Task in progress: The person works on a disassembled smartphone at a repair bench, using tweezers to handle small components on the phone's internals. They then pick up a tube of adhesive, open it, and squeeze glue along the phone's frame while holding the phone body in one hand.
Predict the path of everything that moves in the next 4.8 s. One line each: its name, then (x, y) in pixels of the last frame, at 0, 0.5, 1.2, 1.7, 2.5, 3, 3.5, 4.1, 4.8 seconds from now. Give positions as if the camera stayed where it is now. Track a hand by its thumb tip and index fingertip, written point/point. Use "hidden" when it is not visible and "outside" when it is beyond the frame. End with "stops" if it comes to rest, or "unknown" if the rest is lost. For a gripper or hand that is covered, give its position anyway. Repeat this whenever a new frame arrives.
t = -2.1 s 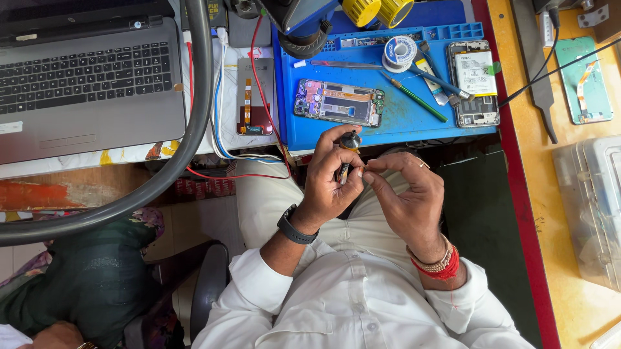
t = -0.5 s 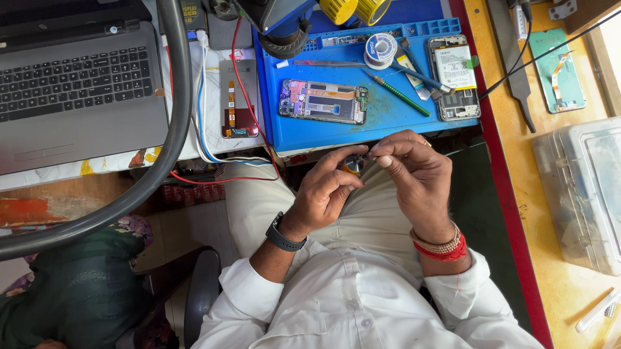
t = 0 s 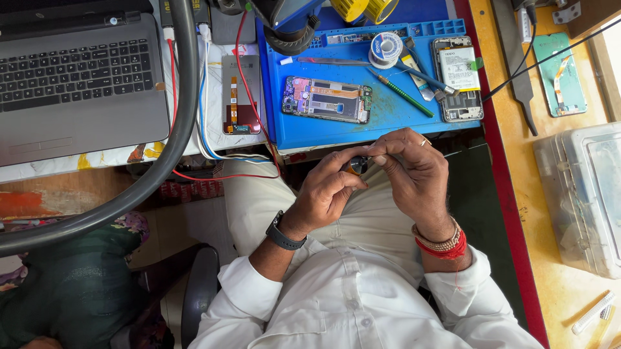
yellow adhesive tube with black nozzle: (352, 168) (353, 168) (357, 167) (358, 166) (346, 172) (347, 165) (351, 164) (370, 161) (381, 111)
left hand: (357, 185)/(360, 185) (354, 185)/(358, 184) (359, 183)/(360, 182) (360, 183)/(362, 180) (351, 175)/(339, 166) (338, 165)/(320, 127) (340, 160)/(324, 120) (355, 158)/(345, 116) (306, 92)/(282, 67)
right hand: (375, 155)/(371, 152) (380, 154)/(372, 153) (380, 156)/(379, 149) (379, 157)/(378, 152) (378, 162)/(381, 151) (360, 179)/(352, 162) (373, 184)/(358, 156) (376, 175)/(384, 160) (379, 131)/(380, 128)

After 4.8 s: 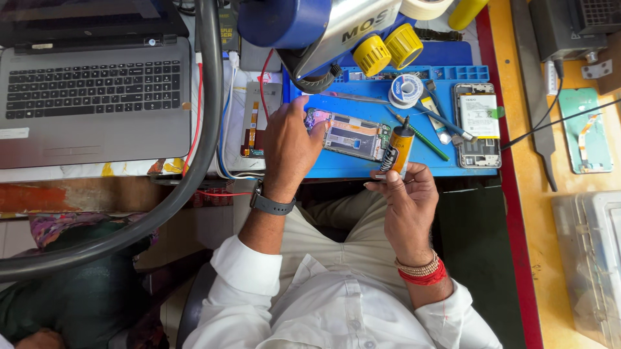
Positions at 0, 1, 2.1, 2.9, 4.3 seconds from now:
yellow adhesive tube with black nozzle: (398, 152) (405, 170) (391, 195) (394, 194) (469, 189)
smartphone frame with exposed circuit board: (347, 135) (337, 152) (337, 181) (334, 185) (320, 144)
left hand: (325, 124)/(304, 98) (319, 130)/(318, 113) (333, 165)/(310, 146) (349, 160)/(320, 154) (285, 135)/(318, 99)
right hand: (393, 171)/(395, 168) (396, 184)/(404, 173) (384, 212)/(379, 206) (384, 211)/(381, 200) (466, 200)/(466, 196)

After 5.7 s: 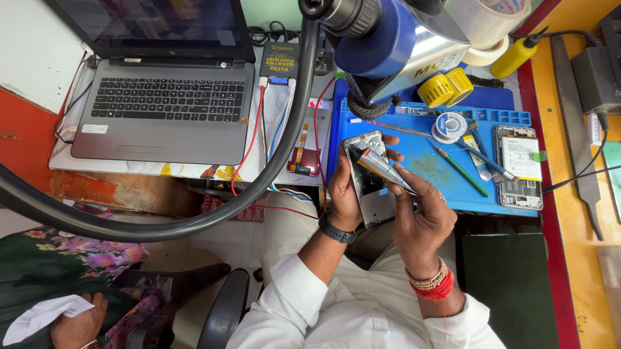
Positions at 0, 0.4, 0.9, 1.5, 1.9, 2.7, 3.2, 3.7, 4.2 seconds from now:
yellow adhesive tube with black nozzle: (382, 169) (377, 166) (378, 167) (377, 168) (380, 168) (411, 166) (387, 169) (383, 168) (382, 167)
left hand: (337, 156)/(372, 133) (336, 156)/(381, 135) (339, 156)/(370, 138) (341, 157)/(369, 141) (343, 156)/(370, 141) (355, 154)/(375, 143) (347, 153)/(377, 136) stops
right hand: (395, 184)/(403, 170) (391, 182)/(397, 172) (392, 181)/(399, 171) (392, 181)/(398, 173) (393, 180)/(401, 171) (424, 176)/(424, 169) (399, 180)/(408, 170) stops

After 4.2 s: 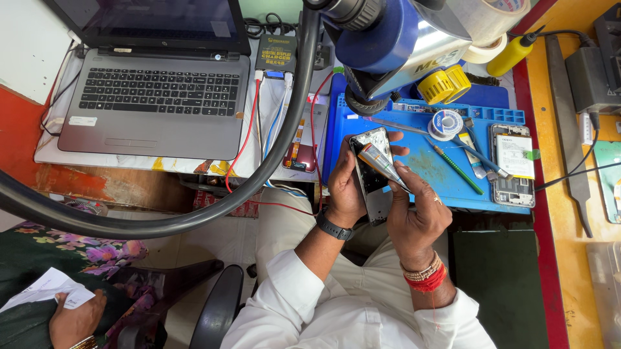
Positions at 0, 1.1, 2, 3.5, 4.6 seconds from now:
left hand: (344, 149)/(373, 132) (347, 148)/(375, 132) (348, 148)/(377, 131) (341, 143)/(387, 132) (345, 141)/(389, 132)
right hand: (395, 177)/(403, 169) (399, 173)/(403, 168) (407, 171)/(409, 168) (393, 171)/(400, 167) (394, 174)/(397, 169)

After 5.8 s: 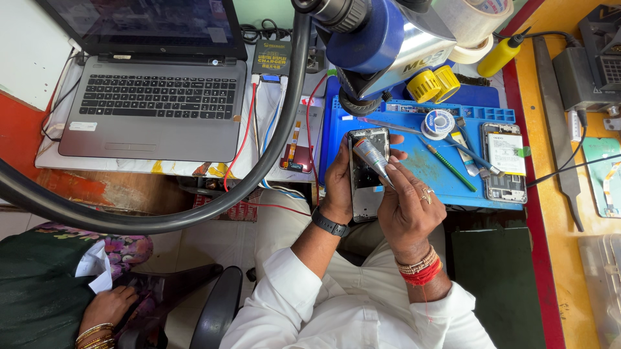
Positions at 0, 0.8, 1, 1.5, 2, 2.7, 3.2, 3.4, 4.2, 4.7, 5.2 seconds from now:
yellow adhesive tube with black nozzle: (372, 158) (371, 162) (370, 163) (371, 165) (370, 167) (367, 173) (368, 175) (367, 176) (367, 182) (368, 186) (385, 191)
right hand: (386, 170)/(391, 166) (385, 174)/(389, 171) (387, 176)/(389, 171) (387, 177)/(390, 173) (385, 179)/(387, 176) (383, 183)/(384, 180) (384, 188)/(383, 185) (386, 189)/(384, 186) (387, 195)/(383, 191) (389, 198)/(384, 195) (401, 202)/(406, 195)

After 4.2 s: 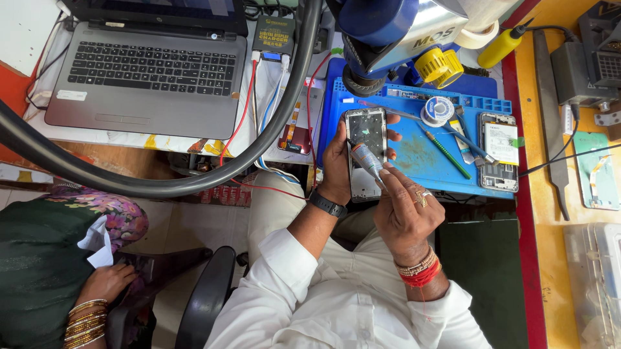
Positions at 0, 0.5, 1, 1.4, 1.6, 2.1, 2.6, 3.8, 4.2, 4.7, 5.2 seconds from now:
yellow adhesive tube with black nozzle: (368, 162) (369, 166) (385, 171) (374, 160) (373, 160) (373, 158) (373, 159) (375, 161) (375, 162) (374, 167) (373, 167)
right hand: (387, 176)/(384, 171) (389, 179)/(385, 174) (401, 183)/(406, 175) (386, 172)/(393, 164) (387, 172)/(393, 163) (386, 170)/(392, 163) (385, 170)/(391, 163) (390, 172)/(396, 167) (390, 174)/(394, 168) (389, 178)/(393, 174) (388, 178)/(393, 174)

